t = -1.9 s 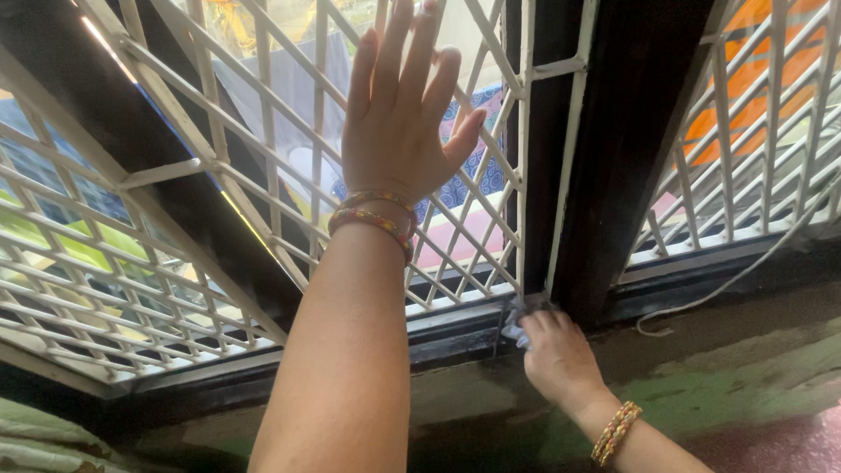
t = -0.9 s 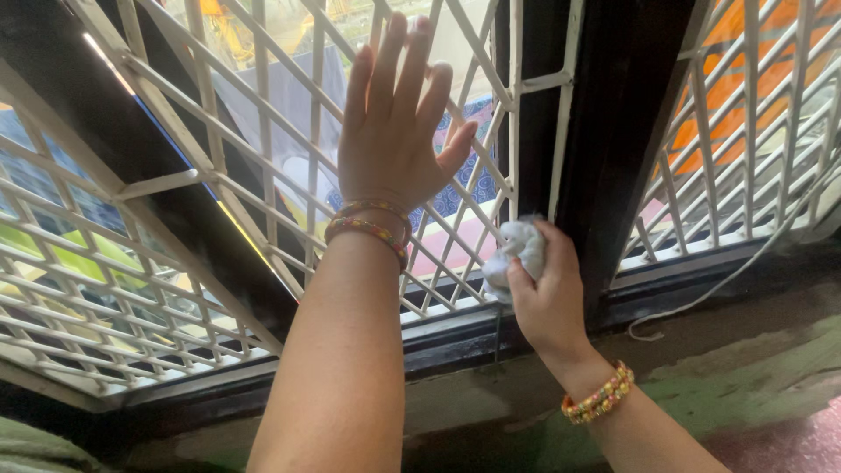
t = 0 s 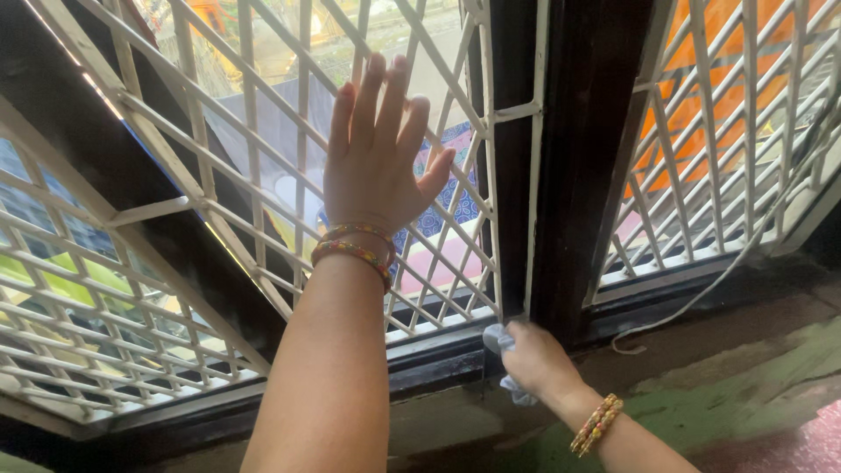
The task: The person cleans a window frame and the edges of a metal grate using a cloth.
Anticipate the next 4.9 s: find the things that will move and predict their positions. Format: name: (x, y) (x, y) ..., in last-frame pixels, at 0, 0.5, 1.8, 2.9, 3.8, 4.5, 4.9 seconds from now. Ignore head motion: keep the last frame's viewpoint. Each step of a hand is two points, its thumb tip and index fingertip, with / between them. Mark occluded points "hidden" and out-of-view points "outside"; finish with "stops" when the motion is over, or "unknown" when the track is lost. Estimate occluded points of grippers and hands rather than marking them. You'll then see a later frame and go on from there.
white cleaning cloth: (506, 355) (485, 315) (472, 318) (470, 331) (454, 356) (443, 343) (425, 342)
right hand: (514, 348)/(505, 341) (485, 328)/(508, 286) (470, 348)/(473, 308) (469, 334)/(474, 318) (453, 359)/(448, 329) (446, 358)/(444, 343) (432, 357)/(431, 348)

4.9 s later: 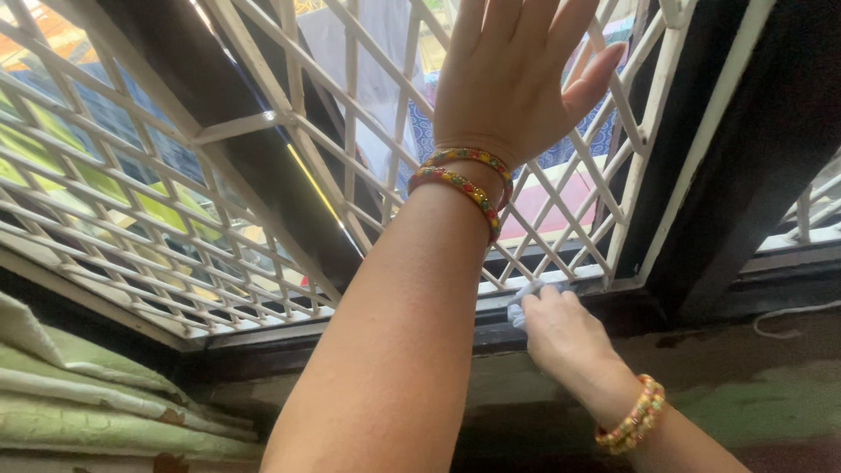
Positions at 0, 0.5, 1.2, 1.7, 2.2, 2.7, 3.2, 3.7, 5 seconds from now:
white cleaning cloth: (527, 302) (492, 292) (490, 329) (554, 309) (530, 323) (622, 282) (632, 283) (698, 296) outside
left hand: (613, 43)/outside (614, 48)/outside (619, 34)/outside (623, 30)/outside (625, 34)/outside (630, 36)/outside (630, 40)/outside (639, 34)/outside (666, 9)/outside
right hand: (535, 320)/(533, 310) (466, 352)/(446, 309) (422, 337)/(411, 298) (563, 332)/(552, 300) (474, 344)/(465, 300) (623, 311)/(637, 264) (625, 314)/(641, 284) (710, 320)/(722, 280) (808, 87)/outside

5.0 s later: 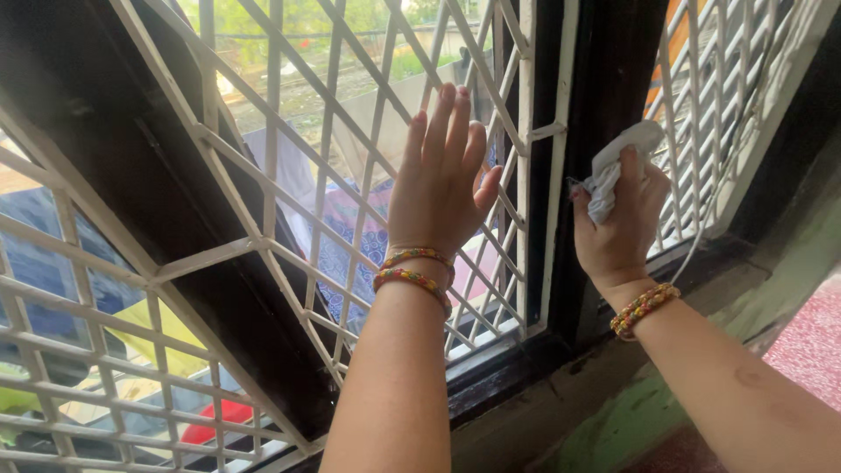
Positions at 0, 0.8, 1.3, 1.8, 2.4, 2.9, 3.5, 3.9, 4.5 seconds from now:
white cleaning cloth: (614, 168) (608, 140) (630, 62) outside outside outside outside outside outside
left hand: (496, 169)/(470, 125) (480, 167)/(473, 154) (499, 341)/(488, 306) (527, 77)/outside outside outside outside outside outside
right hand: (580, 193)/(626, 148) (600, 143)/(638, 105) unknown

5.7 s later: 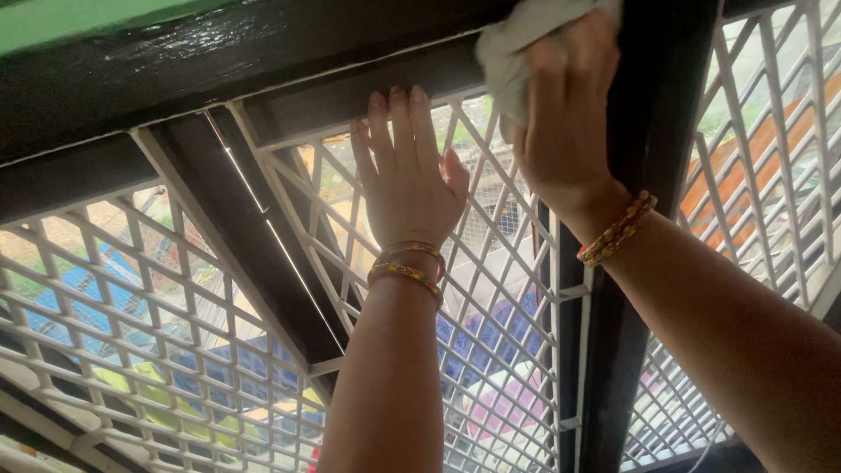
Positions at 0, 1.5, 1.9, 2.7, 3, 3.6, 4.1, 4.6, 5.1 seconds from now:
white cleaning cloth: (526, 50) (566, 131) (614, 100) (617, 171) (638, 163) (640, 164) (632, 174) (556, 189) (464, 214)
left hand: (444, 150)/(410, 90) (440, 146)/(407, 83) (401, 162)/(363, 104) (393, 165)/(355, 104) (421, 151)/(385, 93) (425, 150)/(390, 97) (422, 159)/(386, 107) (355, 176)/(311, 122) (401, 172)/(361, 127)
right hand: (532, 84)/(536, 22) (579, 154)/(573, 115) (627, 95)/(638, 61) (569, 190)/(617, 155) (592, 178)/(637, 146) (597, 178)/(635, 146) (588, 187)/(626, 149) (516, 205)/(551, 168) (431, 230)/(463, 180)

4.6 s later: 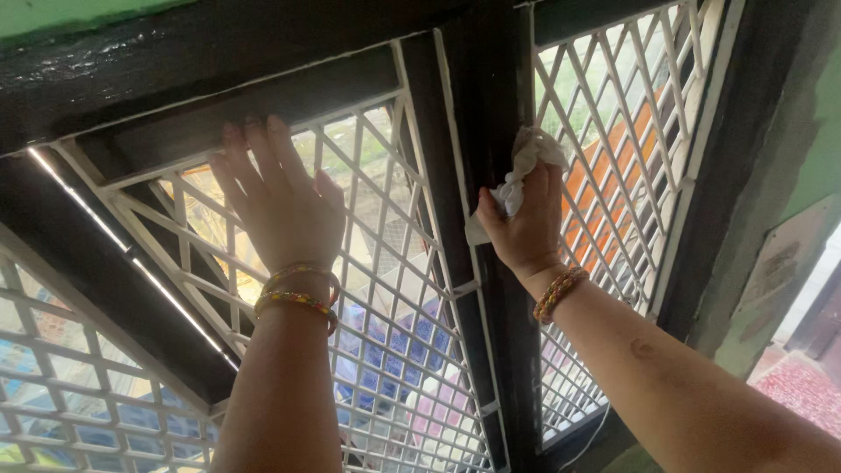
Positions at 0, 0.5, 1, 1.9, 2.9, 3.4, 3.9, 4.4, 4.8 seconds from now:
white cleaning cloth: (519, 175) (436, 203) (432, 314) (424, 284) (397, 191) (425, 262) (372, 200) (421, 282) (402, 92)
left hand: (318, 171)/(267, 115) (368, 165)/(323, 119) (321, 194)/(271, 153) (317, 194)/(275, 154) (311, 194)/(275, 157) (314, 192)/(279, 156) (315, 187)/(282, 157) (304, 184)/(270, 143) (307, 193)/(264, 148)
right hand: (482, 193)/(513, 155) (403, 223)/(433, 169) (408, 340)/(427, 294) (408, 296)/(423, 263) (377, 196)/(392, 176) (407, 262)/(419, 237) (345, 198)/(382, 149) (398, 292)/(419, 254) (402, 133)/(420, 74)

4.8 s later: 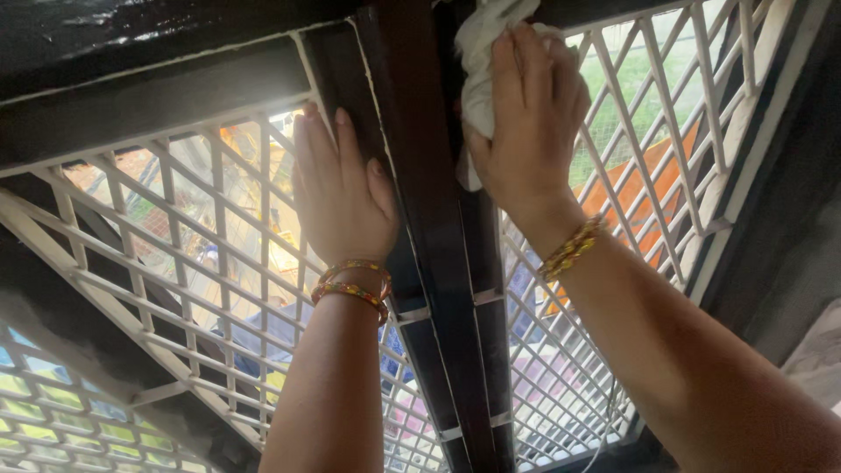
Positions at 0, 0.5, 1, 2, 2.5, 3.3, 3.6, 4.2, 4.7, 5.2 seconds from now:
white cleaning cloth: (486, 66) (534, 192) (496, 90) (522, 113) (510, 113) (523, 31) outside (500, 32) (635, 15) (469, 75)
left hand: (370, 164)/(335, 111) (371, 157)/(340, 106) (371, 153)/(344, 103) (369, 145)/(336, 101) (439, 176)/(382, 159) (428, 181)/(380, 170) (429, 191)/(381, 178) (426, 199)/(381, 186) (426, 190)/(379, 177) (430, 198)/(382, 182)
right hand: (479, 111)/(511, 46) (507, 232)/(524, 190) (491, 129)/(502, 67) (493, 167)/(507, 122) (487, 163)/(499, 117) unknown

